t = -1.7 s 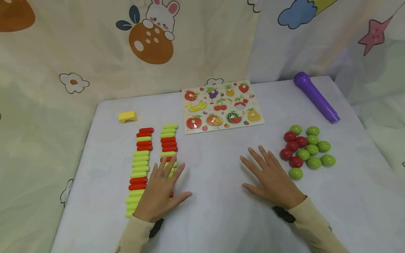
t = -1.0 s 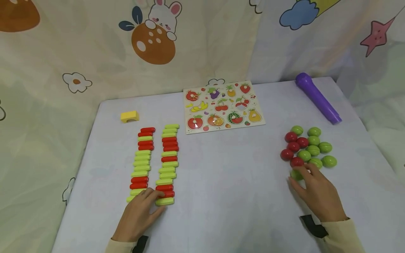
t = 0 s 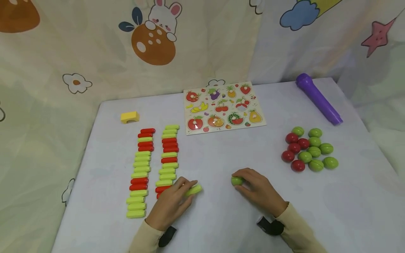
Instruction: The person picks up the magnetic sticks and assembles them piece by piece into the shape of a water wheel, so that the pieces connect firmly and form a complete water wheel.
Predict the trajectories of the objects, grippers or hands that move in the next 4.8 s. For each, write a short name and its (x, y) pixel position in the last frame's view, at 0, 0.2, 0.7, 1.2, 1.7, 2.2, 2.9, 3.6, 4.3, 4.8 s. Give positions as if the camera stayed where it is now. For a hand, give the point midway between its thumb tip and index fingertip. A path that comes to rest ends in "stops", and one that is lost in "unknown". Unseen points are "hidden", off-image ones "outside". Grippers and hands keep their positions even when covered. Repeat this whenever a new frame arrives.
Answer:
green magnetic ball: (237, 181) (231, 184) (226, 188) (230, 183) (230, 184) (227, 187) (226, 186) (225, 182) (221, 184) (221, 184)
lime green magnetic stick: (194, 190) (207, 188) (214, 188) (215, 181) (220, 174) (219, 175) (222, 173) (229, 169) stops
red magnetic stick: (160, 196) (160, 196) (160, 196) (160, 196) (189, 196) (213, 192) (212, 187) (213, 175) stops
red magnetic stick: (163, 189) (163, 189) (163, 189) (163, 189) (163, 189) (163, 189) (168, 190) (191, 189) (207, 186) (207, 186)
left hand: (198, 193) (209, 191) (214, 191) (166, 204) (189, 201) (213, 195) (169, 194) (192, 193) (205, 188) (166, 187)
right hand: (236, 184) (230, 187) (225, 190) (229, 186) (229, 186) (226, 190) (226, 191) (228, 186) (225, 188) (224, 188)

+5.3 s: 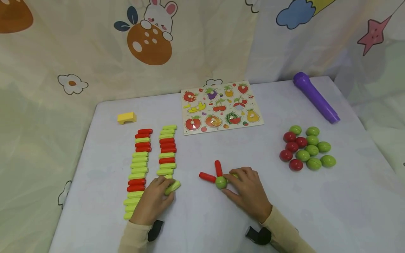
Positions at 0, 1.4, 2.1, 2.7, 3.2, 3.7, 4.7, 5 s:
green magnetic ball: (221, 183) (217, 180) (220, 175) (218, 176) stops
lime green magnetic stick: (233, 176) (230, 185) (231, 187) (228, 188) (223, 192) (220, 192) (211, 187) (209, 187)
red magnetic stick: (218, 168) (224, 168) (231, 168) (231, 170) (228, 176) (230, 177) (229, 183) (228, 185)
red magnetic stick: (208, 177) (210, 168) (218, 162) (218, 162) (221, 164) (223, 165) (231, 169) (230, 170)
lime green magnetic stick: (172, 188) (204, 184) (206, 173) (205, 171) (205, 169) (207, 167) (216, 159) (216, 160)
lime green magnetic stick: (167, 176) hidden (189, 188) (205, 185) (205, 180) (203, 178) (206, 165) (206, 166)
lime green magnetic stick: (165, 171) (165, 171) (165, 171) (165, 171) (165, 171) (166, 171) (205, 177) (206, 177)
left hand: (175, 190) (179, 180) (192, 189) (210, 186) (204, 183) (167, 176) (204, 181) (205, 180)
right hand: (224, 187) (225, 186) (227, 184) (224, 184) (228, 179) (231, 181) (227, 184) (225, 185)

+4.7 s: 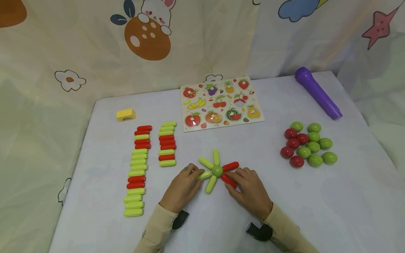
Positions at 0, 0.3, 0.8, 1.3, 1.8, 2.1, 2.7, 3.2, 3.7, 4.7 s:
lime green magnetic stick: (211, 184) (209, 185) (206, 184) (207, 181) hidden hidden hidden hidden hidden (188, 170)
red magnetic stick: (229, 181) (228, 182) (223, 186) (222, 186) (222, 186) (224, 189) (224, 187) (222, 188) (214, 193) hidden
red magnetic stick: (231, 167) (230, 167) (228, 171) (229, 172) (229, 172) (229, 172) (230, 171) (229, 171) (227, 179) (218, 188)
lime green magnetic stick: (216, 157) (216, 158) (216, 159) (217, 159) (217, 158) (218, 156) (217, 154) (216, 154) (219, 158) (223, 168)
lime green magnetic stick: (206, 163) (206, 163) (205, 162) (205, 161) (204, 157) (203, 157) hidden hidden (204, 155) (211, 155)
lime green magnetic stick: (205, 175) (206, 174) (206, 173) (207, 174) hidden hidden hidden hidden (192, 166) (196, 157)
red magnetic ball: (297, 162) (297, 162) (297, 162) (297, 162) (295, 162) (272, 166) (247, 167) (241, 170) (238, 183) (226, 199)
red magnetic ball: (287, 152) (287, 152) (287, 152) (287, 152) (286, 151) (245, 143) (245, 143) (245, 143) (232, 148) (232, 155)
left hand: (204, 178) (205, 177) (210, 175) (212, 176) (218, 173) (228, 175) (231, 173) (229, 174) (226, 180) (220, 171)
right hand: (227, 181) (225, 182) (231, 174) (242, 167) (294, 161) (270, 166) (248, 169) (244, 168) (237, 148) (234, 156)

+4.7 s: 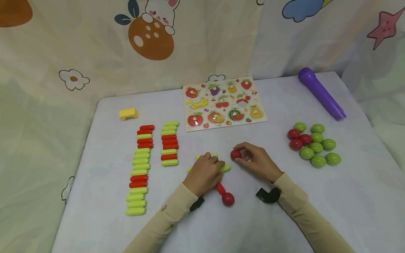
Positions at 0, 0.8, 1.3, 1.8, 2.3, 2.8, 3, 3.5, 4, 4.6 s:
lime green magnetic stick: (190, 169) (189, 162) (190, 162) (195, 158) (200, 153) (203, 153) (203, 153) hidden hidden hidden
red magnetic stick: (220, 188) (216, 185) (216, 185) (214, 182) (214, 182) (203, 184) (203, 184) (203, 183) (205, 187) (205, 189)
lime green magnetic stick: (225, 168) (224, 166) (224, 168) (221, 168) (221, 168) (218, 177) (218, 177) (219, 177) (222, 179) (223, 181)
lime green magnetic stick: (214, 155) (214, 152) (215, 153) (214, 155) (214, 156) (222, 163) (222, 163) (222, 163) (225, 161) (226, 165)
lime green magnetic stick: (198, 157) (199, 152) (199, 152) (204, 152) (209, 153) (214, 153) (214, 153) (215, 151) hidden hidden
red magnetic ball: (228, 200) (222, 196) (221, 196) (221, 196) (221, 196) (198, 194) (198, 194) (199, 193) (203, 198) (202, 200)
red magnetic ball: (235, 155) (234, 163) (235, 167) (235, 167) (235, 166) (229, 186) (228, 186) (229, 186) stops
green magnetic ball: (306, 153) (306, 153) (306, 153) (305, 152) (292, 158) (276, 149) (282, 149) (287, 151) (243, 161) (238, 162)
red magnetic ball: (296, 144) (296, 144) (296, 144) (296, 144) (296, 144) (272, 137) (276, 138) (284, 141) (290, 142) (290, 142)
left hand: (223, 171) (223, 169) (222, 170) (215, 160) (212, 169) (213, 169) (213, 169) (217, 166) (222, 164) (222, 167)
right hand: (236, 156) (235, 165) (246, 161) (307, 149) (293, 159) (276, 145) (284, 145) (286, 150) (245, 161) (240, 163)

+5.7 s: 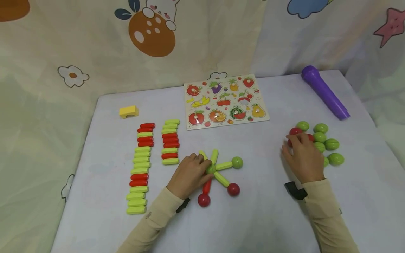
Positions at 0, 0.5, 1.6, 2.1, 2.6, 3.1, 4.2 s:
lime green magnetic stick: (203, 155) (212, 155) (218, 153) (220, 151) (217, 150) (219, 153) (218, 158)
red magnetic stick: (207, 186) (202, 184) (204, 172) hidden hidden hidden hidden
lime green magnetic stick: (221, 179) (215, 184) (210, 180) (207, 182) (209, 189) (209, 191) (208, 184)
lime green magnetic stick: (224, 166) (224, 175) (222, 175) (220, 176) (222, 180) (224, 182) (220, 179)
lime green magnetic stick: (215, 156) (222, 161) (224, 162) (224, 162) (227, 164) (229, 167) (224, 168)
red magnetic ball: (204, 200) (195, 195) hidden hidden hidden hidden hidden
red magnetic ball: (234, 190) (219, 199) (209, 196) (202, 192) (207, 198) stops
green magnetic ball: (237, 162) (238, 181) (233, 186) (228, 187) (231, 188) (231, 192) (231, 192)
red magnetic ball: (291, 143) (288, 147) (271, 153) (245, 163) (242, 165) (239, 166) (239, 167)
green magnetic ball: (325, 162) (325, 162) (325, 162) (325, 162) (325, 162) (325, 162) (313, 162)
left hand: (213, 173) (214, 171) (206, 174) (218, 165) (223, 165) (227, 169) (213, 172)
right hand: (289, 143) (285, 150) (271, 155) (247, 166) (244, 167) (241, 169) (314, 161)

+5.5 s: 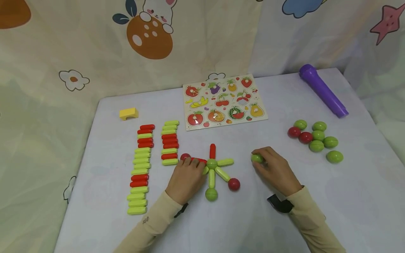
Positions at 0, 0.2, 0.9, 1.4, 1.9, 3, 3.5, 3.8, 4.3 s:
green magnetic ball: (212, 164) (212, 161) hidden hidden (215, 162) (219, 171) (217, 169) (217, 169) hidden
lime green magnetic stick: (225, 162) (225, 161) (227, 162) (228, 163) (226, 163) (229, 177) stops
red magnetic stick: (213, 151) (215, 149) (215, 146) (215, 147) (215, 149) (227, 161) stops
red magnetic stick: (200, 161) (201, 157) (196, 156) (196, 155) hidden (217, 154) (216, 152) (213, 152) hidden
lime green magnetic stick: (212, 179) (209, 176) hidden hidden (209, 180) hidden (204, 186) (207, 184) (207, 184)
lime green magnetic stick: (222, 174) (220, 172) (224, 177) (224, 178) (221, 174) (218, 185) stops
red magnetic ball: (185, 157) (187, 151) (187, 152) (187, 152) (187, 151) (218, 143) (216, 143) (211, 144) (211, 143)
green magnetic ball: (211, 194) (207, 191) (208, 193) (207, 194) (207, 192) (198, 194) (197, 193) (199, 194) (200, 195)
red magnetic ball: (234, 184) (230, 185) (230, 185) (230, 186) (230, 186) (219, 201) (221, 200) stops
green magnetic ball: (257, 158) (253, 160) (243, 163) (240, 163) (240, 164) (241, 187) (242, 185) (244, 182) (244, 183)
green magnetic ball: (316, 145) (316, 145) (316, 145) (316, 145) (316, 145) (285, 154) (273, 155) (257, 157) (241, 154)
left hand: (203, 173) (205, 168) (226, 172) (227, 172) (217, 166) (219, 171) (220, 169) (221, 170) (224, 164)
right hand: (255, 160) (251, 162) (242, 165) (240, 166) (267, 149) (289, 155) (275, 156) (259, 158) (243, 155)

